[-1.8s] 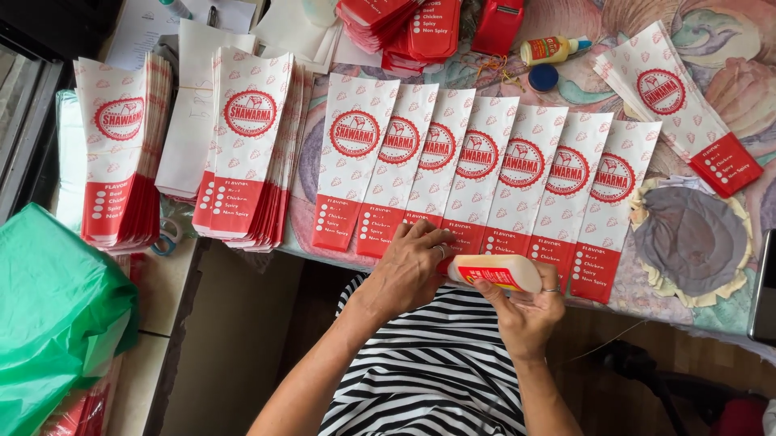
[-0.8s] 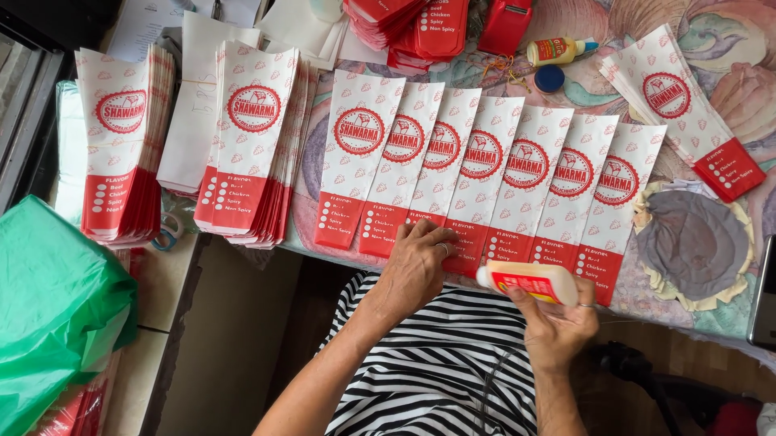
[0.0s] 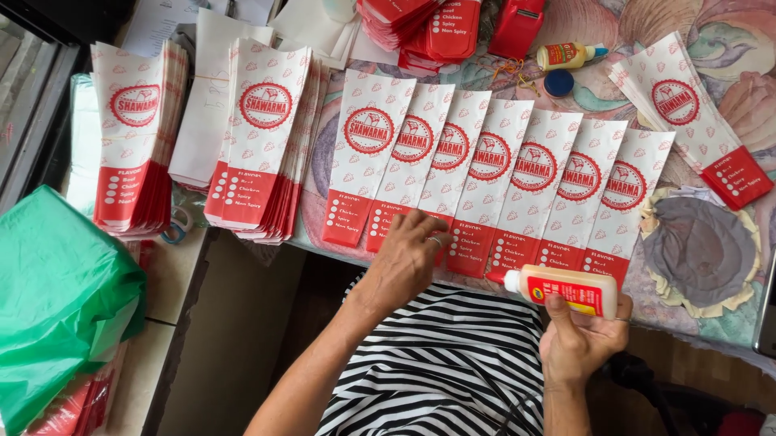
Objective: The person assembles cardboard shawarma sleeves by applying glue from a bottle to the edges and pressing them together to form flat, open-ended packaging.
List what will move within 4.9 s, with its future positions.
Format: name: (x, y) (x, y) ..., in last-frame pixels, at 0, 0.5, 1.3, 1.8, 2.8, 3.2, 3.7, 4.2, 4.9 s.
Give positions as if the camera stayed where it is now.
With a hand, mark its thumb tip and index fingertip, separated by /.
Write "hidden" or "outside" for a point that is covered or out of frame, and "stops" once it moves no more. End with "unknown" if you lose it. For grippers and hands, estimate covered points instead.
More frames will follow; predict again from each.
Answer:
large white glue bottle with red nozzle: (561, 289) (476, 263) (461, 260) (472, 264) (510, 274) (476, 254) (415, 241) (419, 247) (432, 252)
left hand: (429, 241)/(451, 234) (408, 264)/(418, 240) (416, 261)/(420, 239) (420, 249)/(417, 241) (418, 250)/(421, 238) (380, 240)/(381, 242) (374, 264)/(376, 245) (375, 264)/(378, 243) (379, 252)/(379, 246)
right hand: (553, 295)/(594, 291) (464, 273)/(497, 257) (450, 270)/(481, 257) (459, 273)/(492, 261) (502, 281)/(537, 266) (466, 262)/(501, 248) (401, 252)/(428, 232) (402, 260)/(433, 238) (419, 265)/(451, 244)

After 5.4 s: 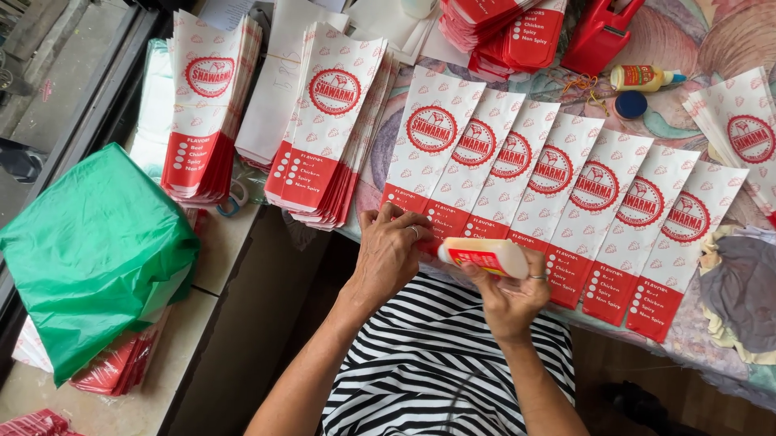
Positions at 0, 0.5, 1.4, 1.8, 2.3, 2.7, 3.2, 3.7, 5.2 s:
large white glue bottle with red nozzle: (483, 257) (519, 265) (440, 230) (419, 224) (454, 237) (442, 237) (434, 228) (721, 320) outside
left hand: (420, 245)/(431, 244) (385, 217)/(413, 214) (380, 247)/(391, 224) (382, 246)/(390, 224) (389, 240)/(390, 225) (375, 232)/(391, 224) (373, 226)/(395, 223) (405, 218)/(423, 207) (635, 316)/(620, 316)
right hand: (465, 268)/(502, 250) (509, 271)/(546, 262) (420, 244)/(452, 222) (400, 238)/(431, 217) (437, 249)/(470, 228) (423, 248)/(457, 227) (414, 239)/(447, 220) (728, 323)/(767, 314) (673, 327)/(673, 327)

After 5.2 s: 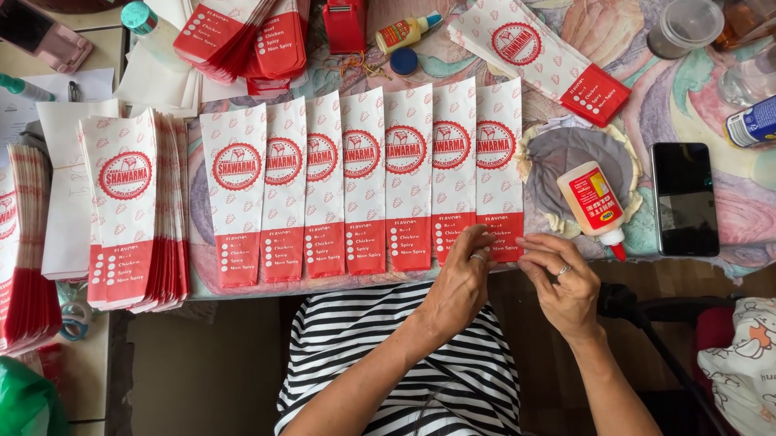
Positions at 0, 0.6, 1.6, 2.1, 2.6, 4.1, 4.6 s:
left hand: (494, 258)/(487, 263) (492, 252)/(491, 251) (493, 256)/(491, 250) (493, 256)/(488, 244) (496, 249)/(491, 248) (478, 265)/(492, 249) (442, 271)/(451, 260)
right hand: (519, 256)/(519, 256) (503, 246)/(532, 245) (518, 243)/(534, 247) (521, 243)/(531, 247) (521, 243)/(529, 247) (518, 248)/(530, 249) (463, 272)/(463, 254)

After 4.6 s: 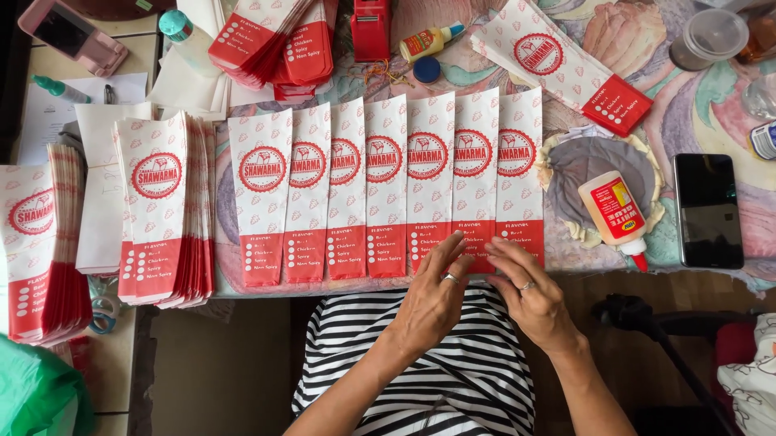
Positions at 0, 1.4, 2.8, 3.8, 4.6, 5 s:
left hand: (463, 272)/(472, 262) (460, 264)/(460, 257) (462, 261)/(460, 253) (459, 263)/(459, 249) (420, 278)/(421, 264) (420, 277)/(422, 265)
right hand: (484, 274)/(484, 256) (489, 253)/(499, 257) (491, 254)/(500, 257) (483, 252)/(494, 253) (480, 255)/(481, 240) (441, 280)/(442, 260)

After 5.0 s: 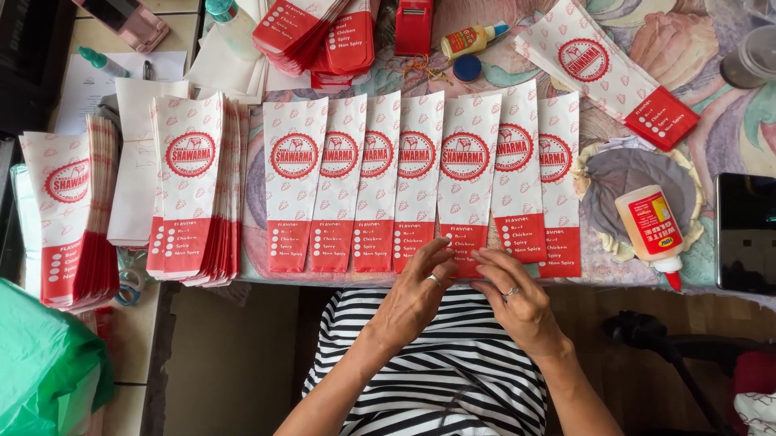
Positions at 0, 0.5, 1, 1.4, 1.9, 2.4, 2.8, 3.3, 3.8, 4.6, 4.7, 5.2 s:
left hand: (450, 277)/(454, 264) (446, 284)/(456, 279) (452, 283)/(462, 278) (452, 274)/(454, 271) (453, 267)/(451, 270) (445, 269)/(450, 259) (466, 267)/(450, 257) (447, 264)/(448, 255) (450, 262)/(446, 254) (448, 267)/(448, 255) (446, 266)/(448, 255) (441, 276)/(453, 271)
right hand: (471, 281)/(475, 261) (481, 280)/(476, 281) (479, 279)/(478, 278) (479, 275)/(478, 275) (477, 268)/(486, 275) (484, 261)/(491, 260) (483, 262)/(489, 259) (483, 263)/(490, 259) (495, 262)/(491, 258) (486, 262)/(489, 260) (487, 261)/(489, 260) (506, 273)/(497, 273)

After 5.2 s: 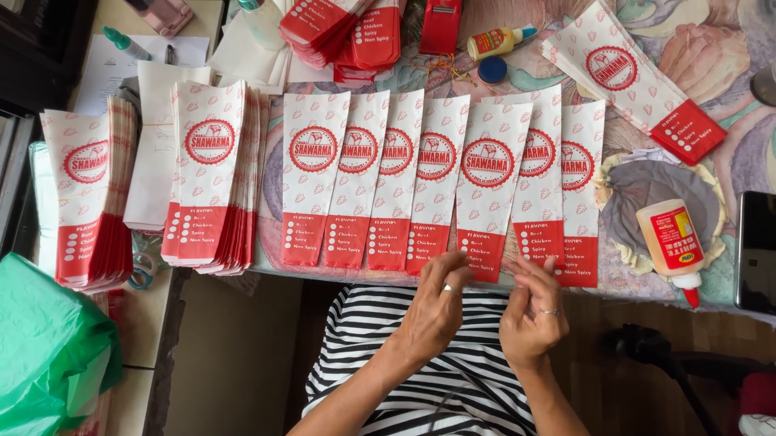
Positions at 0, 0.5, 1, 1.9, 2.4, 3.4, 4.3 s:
red and white shawarma sleeve: (487, 193) (527, 183) stops
red and white shawarma sleeve: (435, 185) (453, 188) (455, 188) (463, 191) stops
left hand: (457, 278)/(470, 273) (503, 278)/(481, 234) (465, 283)/(460, 263) (439, 278)/(449, 274) (447, 266)/(444, 273) (447, 266)/(443, 251) (459, 265)/(442, 248)
right hand: (524, 277)/(516, 277) (537, 264)/(541, 245) (475, 282)/(478, 259) (474, 284)/(478, 276) (478, 273)/(480, 277) (481, 268)/(483, 264) (480, 268)/(482, 265)

